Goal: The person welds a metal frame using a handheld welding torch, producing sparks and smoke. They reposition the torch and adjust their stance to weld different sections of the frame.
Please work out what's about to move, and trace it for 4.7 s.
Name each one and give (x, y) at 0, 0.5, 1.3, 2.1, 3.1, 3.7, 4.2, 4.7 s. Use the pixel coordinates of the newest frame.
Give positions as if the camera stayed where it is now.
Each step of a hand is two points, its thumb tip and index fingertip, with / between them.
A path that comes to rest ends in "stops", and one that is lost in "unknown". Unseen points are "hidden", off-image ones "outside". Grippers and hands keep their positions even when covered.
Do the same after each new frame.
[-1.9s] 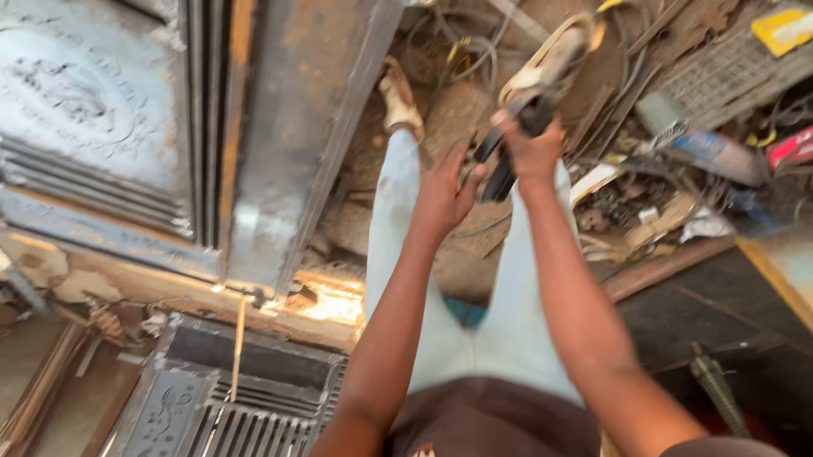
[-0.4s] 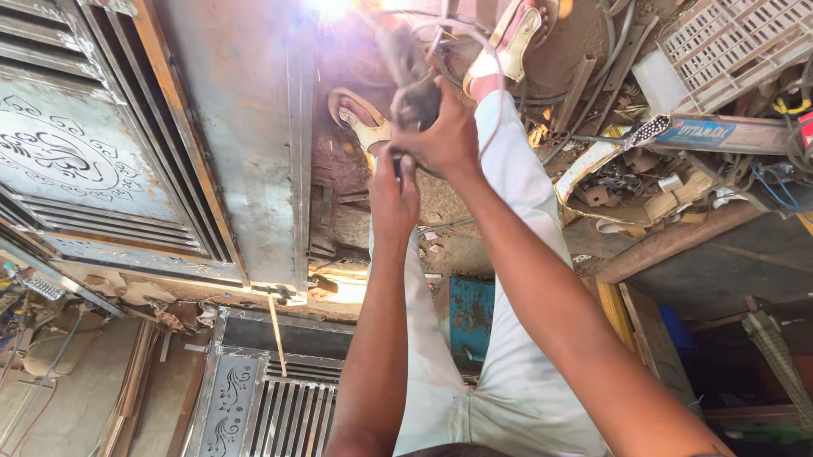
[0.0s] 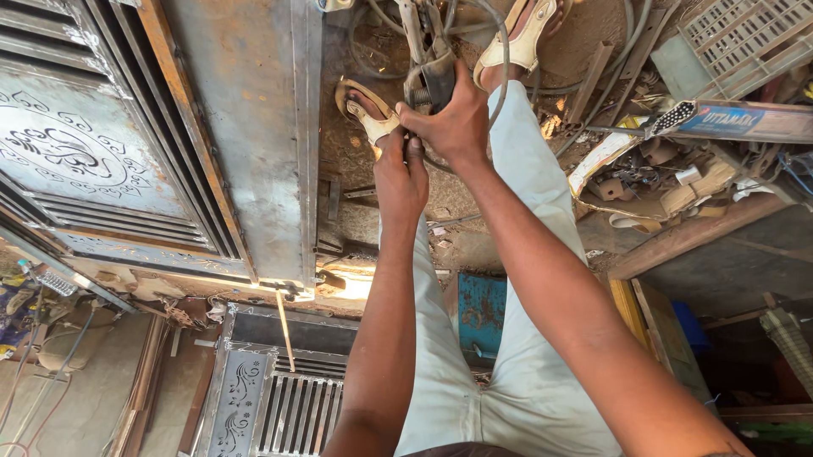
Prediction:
black-handled welding electrode holder: (433, 66) (427, 71) (461, 86) (449, 85) (456, 84) stops
left hand: (414, 140)/(408, 122) (408, 140)/(402, 124) (429, 117)/(418, 100) (422, 132)/(409, 111) (431, 129)/(417, 109) stops
right hand: (403, 107)/(437, 70) (396, 107)/(426, 74) (444, 70)/(454, 70) (410, 104)/(435, 80) (419, 99)/(440, 75) (421, 97)/(445, 75) (421, 98)/(448, 79) (418, 102)/(441, 76)

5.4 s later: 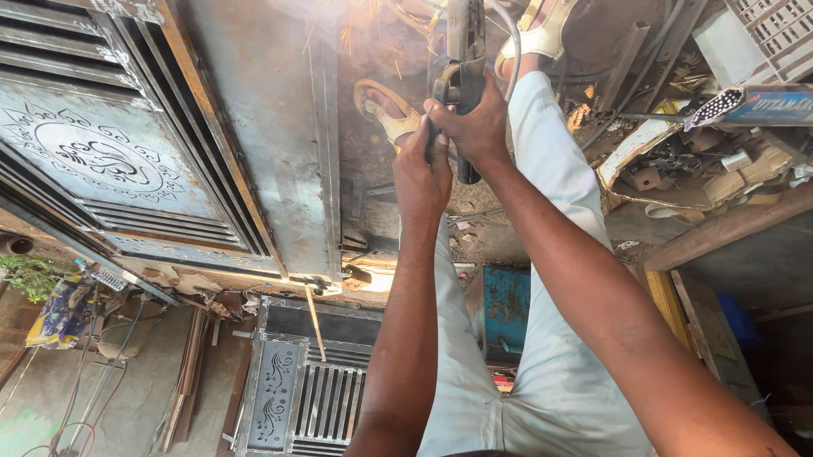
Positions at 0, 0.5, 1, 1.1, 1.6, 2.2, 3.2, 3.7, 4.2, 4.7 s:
black-handled welding electrode holder: (466, 80) (466, 76) (468, 75) (468, 73) (469, 74) (469, 73) (419, 182) (449, 191) (455, 148) (455, 125)
left hand: (441, 133)/(428, 110) (440, 132)/(427, 111) (441, 130)/(428, 106) (441, 129)/(427, 107) (440, 129)/(427, 104) (439, 127)/(429, 103) (445, 199)/(439, 179) (485, 190)/(483, 168) (475, 152)/(482, 120) (474, 128)/(489, 99)
right hand: (431, 104)/(454, 77) (430, 101)/(454, 77) (432, 98)/(458, 76) (430, 99)/(455, 74) (431, 97)/(456, 73) (430, 96)/(457, 75) (427, 217)/(417, 176) (464, 218)/(433, 193) (477, 158)/(443, 144) (474, 140)/(441, 125)

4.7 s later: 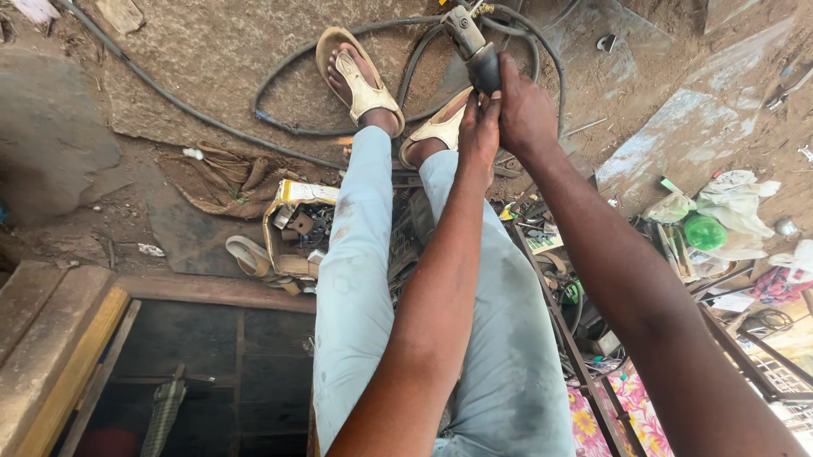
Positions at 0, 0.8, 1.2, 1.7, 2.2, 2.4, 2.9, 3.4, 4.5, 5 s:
black-handled welding electrode holder: (479, 60) (487, 39) (625, 44) (511, 47) (539, 33) (537, 36) (535, 56) (549, 43) (552, 46) (548, 54)
left hand: (495, 93)/(478, 87) (507, 77)/(476, 70) (582, 92)/(552, 43) (539, 79)/(519, 68) (562, 78)/(530, 71) (560, 79)/(525, 76) (556, 92)/(538, 79) (568, 84)/(543, 73) (570, 86)/(544, 74) (573, 91)/(557, 85)
right hand: (488, 95)/(505, 51) (488, 78)/(513, 38) (609, 26)/(622, 8) (511, 83)/(532, 36) (532, 69)/(560, 31) (529, 70)/(557, 35) (534, 87)/(555, 49) (542, 80)/(570, 42) (545, 81)/(572, 46) (551, 88)/(573, 50)

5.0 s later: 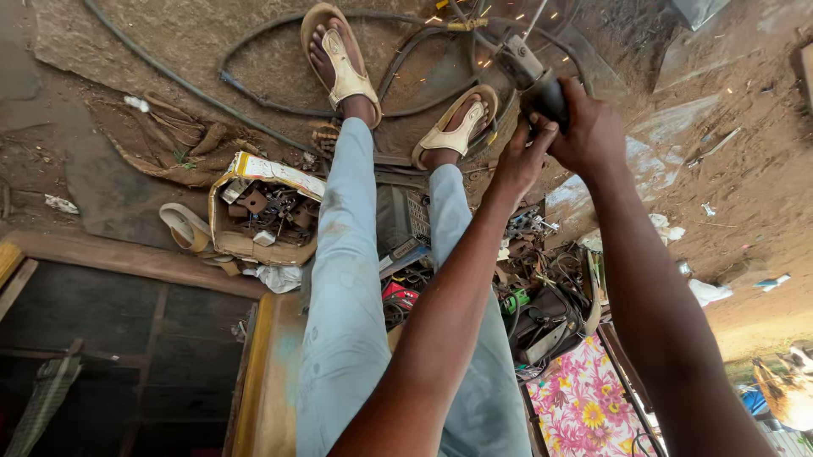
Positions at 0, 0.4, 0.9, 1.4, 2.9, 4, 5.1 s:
black-handled welding electrode holder: (536, 84) (543, 83) (538, 87) (547, 81) (548, 84) (586, 85) (614, 83)
left hand: (554, 123)/(536, 113) (557, 126)/(527, 114) (555, 127)/(535, 112) (557, 122)/(550, 115) (558, 122)/(550, 108) (528, 129)/(529, 113) (572, 123)/(557, 93)
right hand: (535, 116)/(560, 86) (535, 114)/(566, 82) (535, 119)/(564, 82) (541, 118)/(564, 90) (552, 118)/(572, 83) (566, 113)/(591, 76) (596, 91)/(615, 75)

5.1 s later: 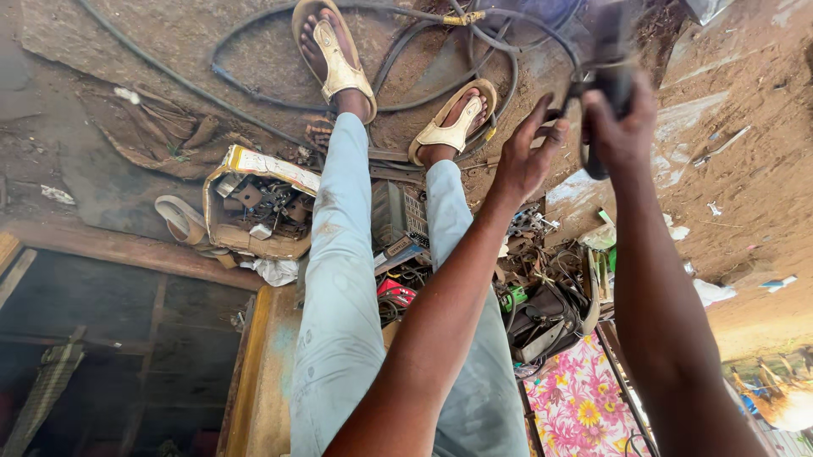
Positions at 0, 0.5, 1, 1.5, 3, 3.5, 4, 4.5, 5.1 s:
black-handled welding electrode holder: (610, 83) (567, 82) (578, 77) (581, 74) (575, 88) (574, 84) (572, 83) (570, 82) (566, 73)
left hand: (564, 125)/(551, 92) (566, 126)/(545, 92) (572, 121)/(554, 89) (576, 120)/(552, 88) (579, 134)/(558, 99) (580, 133)/(545, 114) (575, 130)/(547, 112) (574, 130)/(552, 99) (571, 120)/(548, 96)
right hand: (591, 91)/(612, 74) (552, 107)/(578, 85) (559, 100)/(586, 81) (563, 97)/(588, 86) (562, 114)/(590, 86) (562, 112)/(569, 94) (558, 111)/(587, 85) (557, 112)/(586, 82) (553, 103)/(584, 76)

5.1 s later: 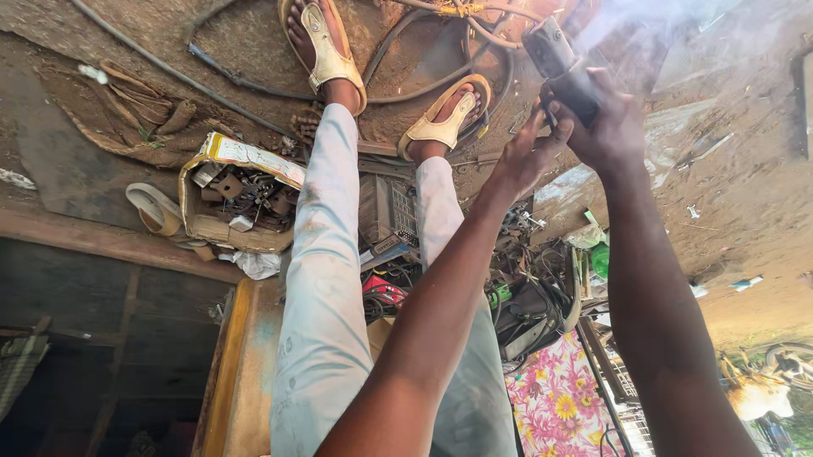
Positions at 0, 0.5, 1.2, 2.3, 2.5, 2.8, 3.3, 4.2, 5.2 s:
black-handled welding electrode holder: (565, 75) (563, 68) (554, 67) (560, 69) (563, 66) (558, 79) (455, 44) outside outside
left hand: (569, 125)/(545, 97) (565, 115)/(550, 93) (558, 112)/(546, 87) (562, 111)/(541, 85) (568, 110)/(539, 86) (558, 121)/(546, 97) (462, 93)/(447, 80) (413, 164)/(399, 154) (322, 393)/(310, 374)
right hand: (551, 106)/(584, 79) (548, 94)/(583, 68) (545, 98)/(572, 62) (546, 97)/(576, 66) (548, 94)/(579, 67) (547, 97)/(572, 65) (462, 85)/(475, 31) (475, 83)/(450, 70) (613, 340)/(617, 316)

